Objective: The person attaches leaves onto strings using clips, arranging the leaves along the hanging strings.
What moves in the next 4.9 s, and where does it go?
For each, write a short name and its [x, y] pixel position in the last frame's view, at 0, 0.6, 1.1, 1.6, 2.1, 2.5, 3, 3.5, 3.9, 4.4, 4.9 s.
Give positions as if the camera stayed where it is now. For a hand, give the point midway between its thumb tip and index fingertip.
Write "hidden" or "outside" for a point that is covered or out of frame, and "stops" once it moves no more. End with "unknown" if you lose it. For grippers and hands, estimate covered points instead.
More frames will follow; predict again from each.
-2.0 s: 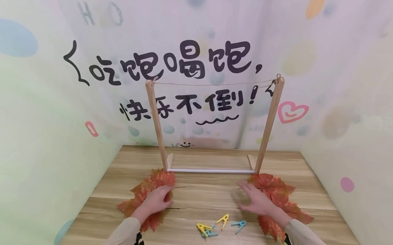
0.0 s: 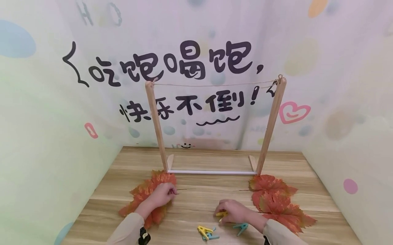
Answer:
red-orange leaf: [146, 206] [160, 197] [171, 175] [175, 155] [177, 143] [178, 134] [178, 127] stops
yellow clothespin: [222, 215] [224, 192] [221, 175] [220, 160] [215, 151] [211, 144] [203, 134] [197, 116] [192, 97] [186, 82] [180, 81]
left hand: [175, 194] [170, 167] [174, 148] [175, 130] [174, 114] [175, 105] [173, 98] stops
right hand: [216, 218] [219, 193] [218, 176] [218, 161] [213, 154] [209, 144] [202, 134] [198, 116] [192, 96] [188, 81] [184, 78]

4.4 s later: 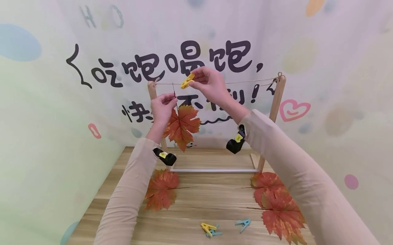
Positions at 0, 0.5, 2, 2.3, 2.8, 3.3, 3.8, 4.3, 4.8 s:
red-orange leaf: [182, 126] [182, 126] [179, 123] [177, 126] [177, 124] [171, 125] stops
yellow clothespin: [187, 81] [181, 80] [177, 81] stops
left hand: [175, 96] [175, 96] [174, 96] [173, 97] [172, 100] [179, 117] [184, 145] [182, 163] [182, 177]
right hand: [189, 80] [185, 78] [182, 77] [185, 82] [196, 100] [211, 131] [219, 157] [221, 174] [219, 184]

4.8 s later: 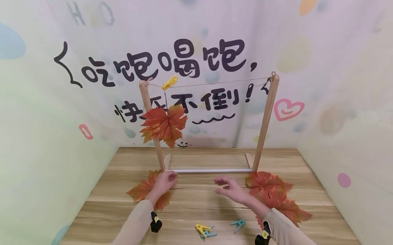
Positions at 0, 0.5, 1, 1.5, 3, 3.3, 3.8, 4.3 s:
red-orange leaf: [150, 190] [150, 190] [149, 188] [150, 188] [161, 194] [165, 194] [172, 188] [176, 171]
blue clothespin: [238, 225] [238, 225] [238, 225] [238, 225] [235, 220] [233, 214] [234, 194] [230, 176]
left hand: [176, 178] [179, 185] [180, 188] [176, 183] [178, 172] [180, 169] [183, 160] [184, 143]
right hand: [213, 185] [212, 189] [211, 190] [214, 192] [230, 224] [228, 217] [229, 193] [227, 174]

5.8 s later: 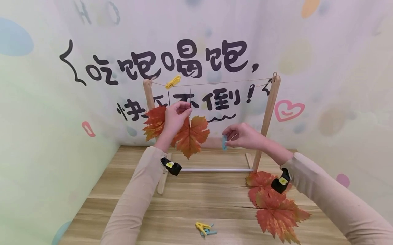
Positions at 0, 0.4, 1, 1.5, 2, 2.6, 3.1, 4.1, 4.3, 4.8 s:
red-orange leaf: [190, 136] [191, 132] [194, 132] [195, 131] [197, 130] stops
blue clothespin: [224, 142] [223, 140] [219, 126] [214, 100] [209, 83] [205, 79] [201, 78] [199, 81] stops
left hand: [191, 107] [190, 101] [191, 101] [194, 101] stops
right hand: [223, 141] [222, 139] [219, 124] [217, 97] [212, 80] [208, 76] [205, 74] [203, 75] [203, 76] [207, 77]

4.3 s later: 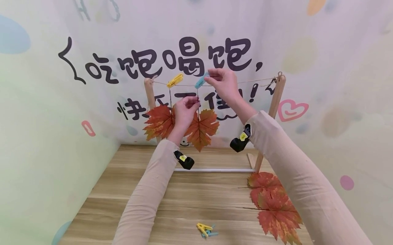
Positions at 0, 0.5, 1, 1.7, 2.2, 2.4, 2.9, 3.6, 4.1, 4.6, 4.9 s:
red-orange leaf: [278, 215] [278, 215] [278, 215] [278, 215] [278, 215] [278, 215] [278, 215] [278, 215] [286, 218] [287, 218] [283, 212]
left hand: [199, 100] [199, 101] [195, 102] [194, 118] [196, 140] [197, 149] [196, 164] [199, 180] [201, 190] [202, 198] [203, 204]
right hand: [206, 75] [210, 76] [216, 87] [234, 127] [241, 154] [242, 166] [247, 187] [248, 207] [249, 209] [249, 203] [248, 196]

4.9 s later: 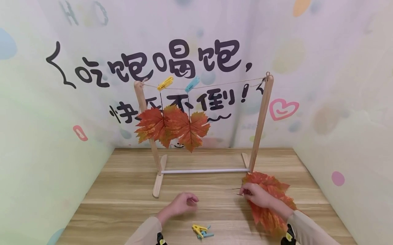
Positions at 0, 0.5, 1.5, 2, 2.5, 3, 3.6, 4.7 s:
red-orange leaf: [271, 210] [269, 209] [267, 212] [265, 213] [265, 210] [262, 206] [255, 196] [244, 172]
yellow clothespin: [198, 229] [202, 231] [200, 218] [196, 208] [193, 202] [191, 197] [195, 181] [199, 131]
blue clothespin: [205, 234] [205, 234] [206, 222] [201, 213] stops
left hand: [197, 205] [204, 223] [204, 222] [199, 212] [196, 205] [192, 200] [195, 182] [199, 128]
right hand: [241, 195] [239, 194] [238, 195] [237, 196] [236, 193] [234, 185] [228, 167] [223, 141]

